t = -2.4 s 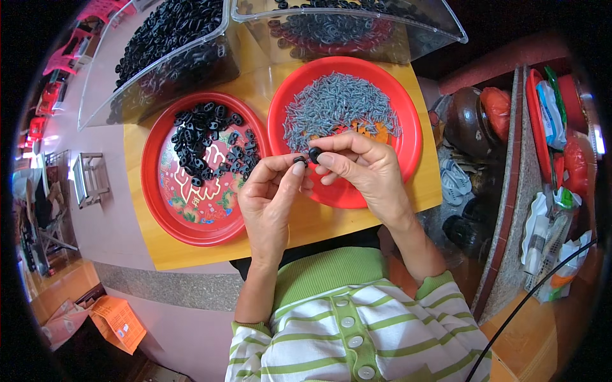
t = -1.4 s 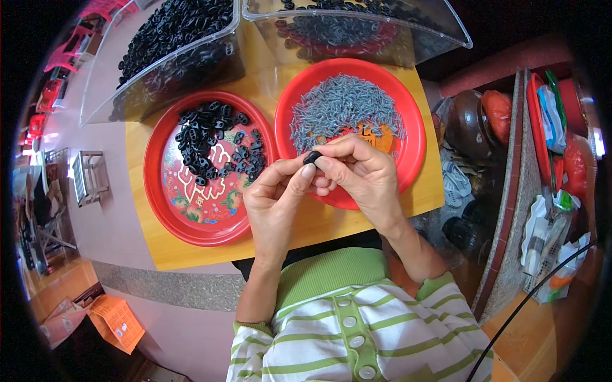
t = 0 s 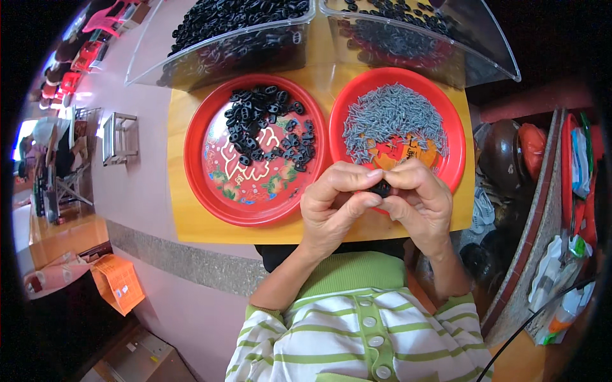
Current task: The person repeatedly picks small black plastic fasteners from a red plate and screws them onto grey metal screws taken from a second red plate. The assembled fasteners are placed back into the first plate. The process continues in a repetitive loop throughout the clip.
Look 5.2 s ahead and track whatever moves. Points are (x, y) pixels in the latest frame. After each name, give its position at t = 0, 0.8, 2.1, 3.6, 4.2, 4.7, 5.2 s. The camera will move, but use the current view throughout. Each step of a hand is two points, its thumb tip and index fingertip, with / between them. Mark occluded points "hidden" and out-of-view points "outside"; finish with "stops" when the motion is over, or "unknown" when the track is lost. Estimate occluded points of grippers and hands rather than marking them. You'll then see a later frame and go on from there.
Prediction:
black oval plastic shell: (382, 187) (476, 18) hidden hidden hidden hidden hidden
small black plastic insert: hidden hidden (366, 198) (358, 197) (356, 197) (359, 186) (362, 178)
left hand: (376, 200)/(373, 178) (292, 129)/(290, 117) (363, 206)/(360, 184) (358, 203)/(360, 195) (356, 202)/(358, 194) (355, 189)/(361, 181) (360, 183)/(364, 174)
right hand: (380, 203)/(386, 180) (478, 41)/(483, 23) (379, 154)/(384, 152) (379, 154)/(386, 150) (379, 158)/(381, 154) (383, 176)/(387, 171) (381, 181)/(381, 174)

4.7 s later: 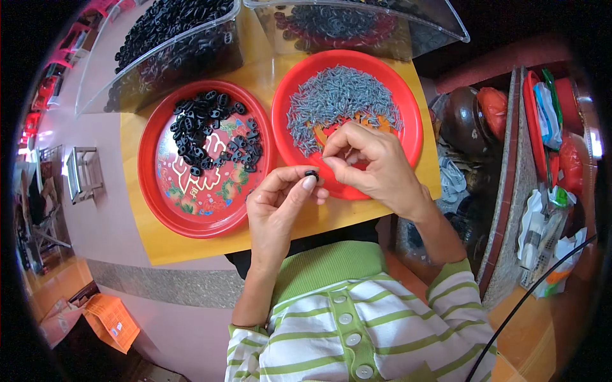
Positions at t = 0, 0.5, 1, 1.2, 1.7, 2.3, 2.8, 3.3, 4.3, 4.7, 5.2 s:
small black plastic insert: (312, 175) (312, 166) (308, 161) (309, 162) (310, 163) (315, 164) (302, 160) (284, 161) (259, 157) (255, 163) (302, 146)
thin grey pin: (322, 159) (322, 165) (318, 161) (319, 162) (319, 164) (321, 165) (308, 159) (289, 161) (267, 154) (264, 160) (312, 148)
black oval plastic shell: hidden hidden hidden hidden hidden hidden hidden hidden (242, 112) (270, 133) (326, 131)
left hand: (308, 179)/(313, 170) (311, 172)/(314, 162) (303, 167)/(310, 157) (304, 167)/(310, 155) (304, 168)/(310, 156) (312, 172)/(316, 154) (298, 166)/(302, 148) (280, 170)/(282, 151) (256, 164)/(259, 147) (252, 170)/(255, 154) (297, 152)/(301, 145)
right hand: (335, 160)/(338, 154) (332, 165)/(331, 158) (332, 164)/(331, 156) (332, 165)/(333, 156) (334, 165)/(335, 156) (332, 164)/(337, 161) (323, 161)/(323, 153) (299, 163)/(297, 161) (251, 113)/(246, 102) (279, 135)/(273, 122) (340, 133)/(332, 124)

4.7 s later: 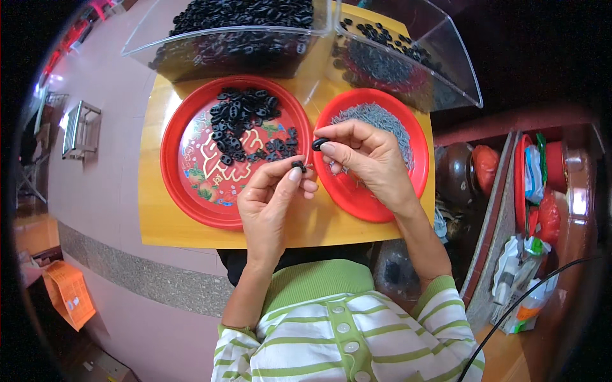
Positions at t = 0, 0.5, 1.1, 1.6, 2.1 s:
small black plastic insert: (298, 166) (339, 163) stops
thin grey pin: (307, 166) (347, 167) hidden hidden hidden
black oval plastic shell: (319, 144) (362, 155) (358, 154) (355, 155) (353, 157)
left hand: (295, 172)/(299, 159) (335, 167)/(338, 162) stops
right hand: (328, 148)/(323, 136) (374, 160)/(366, 151) (369, 161)/(364, 151) (364, 166)/(360, 150) (364, 167)/(359, 152)

